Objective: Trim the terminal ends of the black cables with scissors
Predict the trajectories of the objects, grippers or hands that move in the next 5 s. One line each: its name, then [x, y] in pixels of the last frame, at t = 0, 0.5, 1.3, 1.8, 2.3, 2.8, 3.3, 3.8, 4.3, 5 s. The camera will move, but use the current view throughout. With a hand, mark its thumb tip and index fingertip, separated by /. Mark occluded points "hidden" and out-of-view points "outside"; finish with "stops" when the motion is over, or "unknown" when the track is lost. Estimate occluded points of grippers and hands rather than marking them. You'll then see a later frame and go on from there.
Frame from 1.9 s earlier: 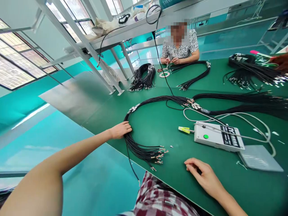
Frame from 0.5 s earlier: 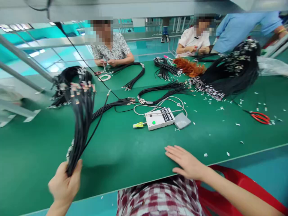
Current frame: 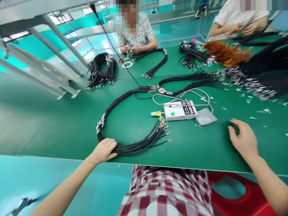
white machine box with green button and yellow clips: [180, 110] [180, 112] [189, 118] stops
left hand: [117, 150]/[115, 150] [119, 150]/[112, 148] [152, 143]/[154, 143] [131, 144]/[132, 143] [125, 151]/[124, 152] [126, 145]/[123, 152] [147, 144]/[148, 146] [153, 140]/[149, 145] [149, 136]/[147, 144] [161, 133]/[158, 136]
right hand: [228, 128]/[227, 121] [175, 120]/[178, 103] [179, 138]/[176, 129] [173, 140]/[170, 134] [168, 154]/[163, 149] [177, 143]/[171, 137] [213, 134]/[212, 130] [171, 142]/[168, 135] [166, 138]/[166, 137] [167, 157]/[163, 159]

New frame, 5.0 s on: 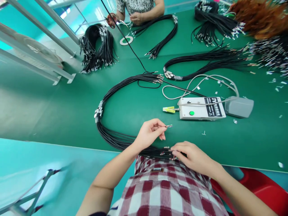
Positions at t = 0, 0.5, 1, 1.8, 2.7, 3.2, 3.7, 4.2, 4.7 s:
single black cable: [130, 137] [128, 139] [129, 139] [131, 140] [128, 140] [125, 138] [125, 135] stops
left hand: [168, 127]/[164, 129] [163, 126]/[159, 128] [168, 129]/[167, 123] [165, 122]/[161, 127] [164, 121]/[161, 124] [160, 111]/[157, 113] [160, 109]/[159, 111] stops
right hand: [173, 150]/[168, 152] [160, 125]/[161, 125] [162, 128]/[163, 128] [170, 125]/[169, 125] [167, 123]/[166, 122] [171, 109]/[171, 110] [168, 106]/[171, 111] [167, 106]/[169, 112] [198, 123]/[194, 122]

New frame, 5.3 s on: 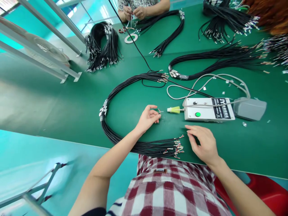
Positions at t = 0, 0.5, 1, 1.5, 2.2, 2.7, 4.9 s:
single black cable: [132, 137] [124, 114] [130, 114] stops
single black cable: hidden hidden hidden [138, 142] [137, 139] [136, 141] [147, 145]
left hand: [162, 116]/[159, 110] [125, 83]/[114, 74] [136, 143]/[142, 144] [145, 147]/[135, 145] [181, 129]/[175, 129] [177, 128]/[174, 131] [182, 134]/[176, 138]
right hand: [190, 134]/[188, 133] [191, 133]/[188, 131] [190, 132]/[188, 130] [191, 131]/[190, 129] [177, 154]/[170, 153] [180, 126]/[179, 126] outside

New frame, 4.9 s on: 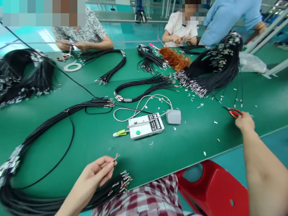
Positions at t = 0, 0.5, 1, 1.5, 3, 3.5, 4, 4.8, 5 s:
red-handled scissors: [233, 112] [198, 131] [132, 168] [99, 168] [96, 170] [98, 171] [101, 171] [96, 171] [97, 171]
single black cable: [61, 198] [53, 212] outside outside outside outside stops
left hand: [116, 160]/[116, 165] [105, 165]/[102, 171] [79, 176]/[89, 177] [75, 181]/[81, 183] [72, 180]/[84, 180] [77, 179]/[86, 180] [78, 181]/[86, 181] [74, 181]/[79, 185] [75, 182]/[80, 186]

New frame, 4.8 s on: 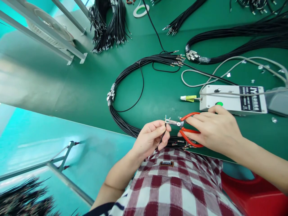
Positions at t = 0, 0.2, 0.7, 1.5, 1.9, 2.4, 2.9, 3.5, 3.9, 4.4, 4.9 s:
red-handled scissors: [184, 127] [185, 127] [185, 130] [195, 129] [188, 133] outside outside stops
single black cable: [142, 134] [142, 134] [143, 134] [143, 135] [143, 135] [152, 132] [150, 129] [149, 129] [147, 132] [145, 131] [142, 128]
left hand: [167, 125]/[169, 131] [167, 126]/[169, 131] [169, 129]/[171, 134] [173, 127]/[164, 130] [174, 128]/[166, 129] [189, 126]/[184, 130] [186, 117]/[188, 121] [198, 118]/[195, 116] [185, 113]/[183, 116] [182, 110]/[181, 113] [178, 99]/[177, 102]
right hand: [182, 126]/[193, 126] [183, 126]/[195, 127] [184, 129]/[196, 132] [188, 132]/[200, 130] [186, 134]/[197, 132] outside [218, 125]/[213, 118] [190, 118]/[188, 121] [190, 115]/[187, 117] [188, 109]/[187, 110] [196, 96]/[192, 103]

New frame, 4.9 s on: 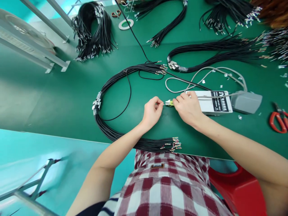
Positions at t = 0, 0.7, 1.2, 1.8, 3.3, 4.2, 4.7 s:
single black cable: [129, 135] [130, 133] [130, 133] [138, 131] [131, 106] stops
left hand: [163, 104]/[161, 107] [164, 102]/[163, 104] [165, 102]/[163, 104] [150, 94]/[148, 96] [156, 132]/[156, 132] [175, 122]/[170, 121] [172, 119]/[166, 120]
right hand: [178, 100]/[176, 107] [175, 100]/[175, 108] [204, 114]/[202, 113] [197, 124]/[196, 124] [184, 126]/[181, 124] [172, 122]/[172, 124] [171, 122]/[171, 125]

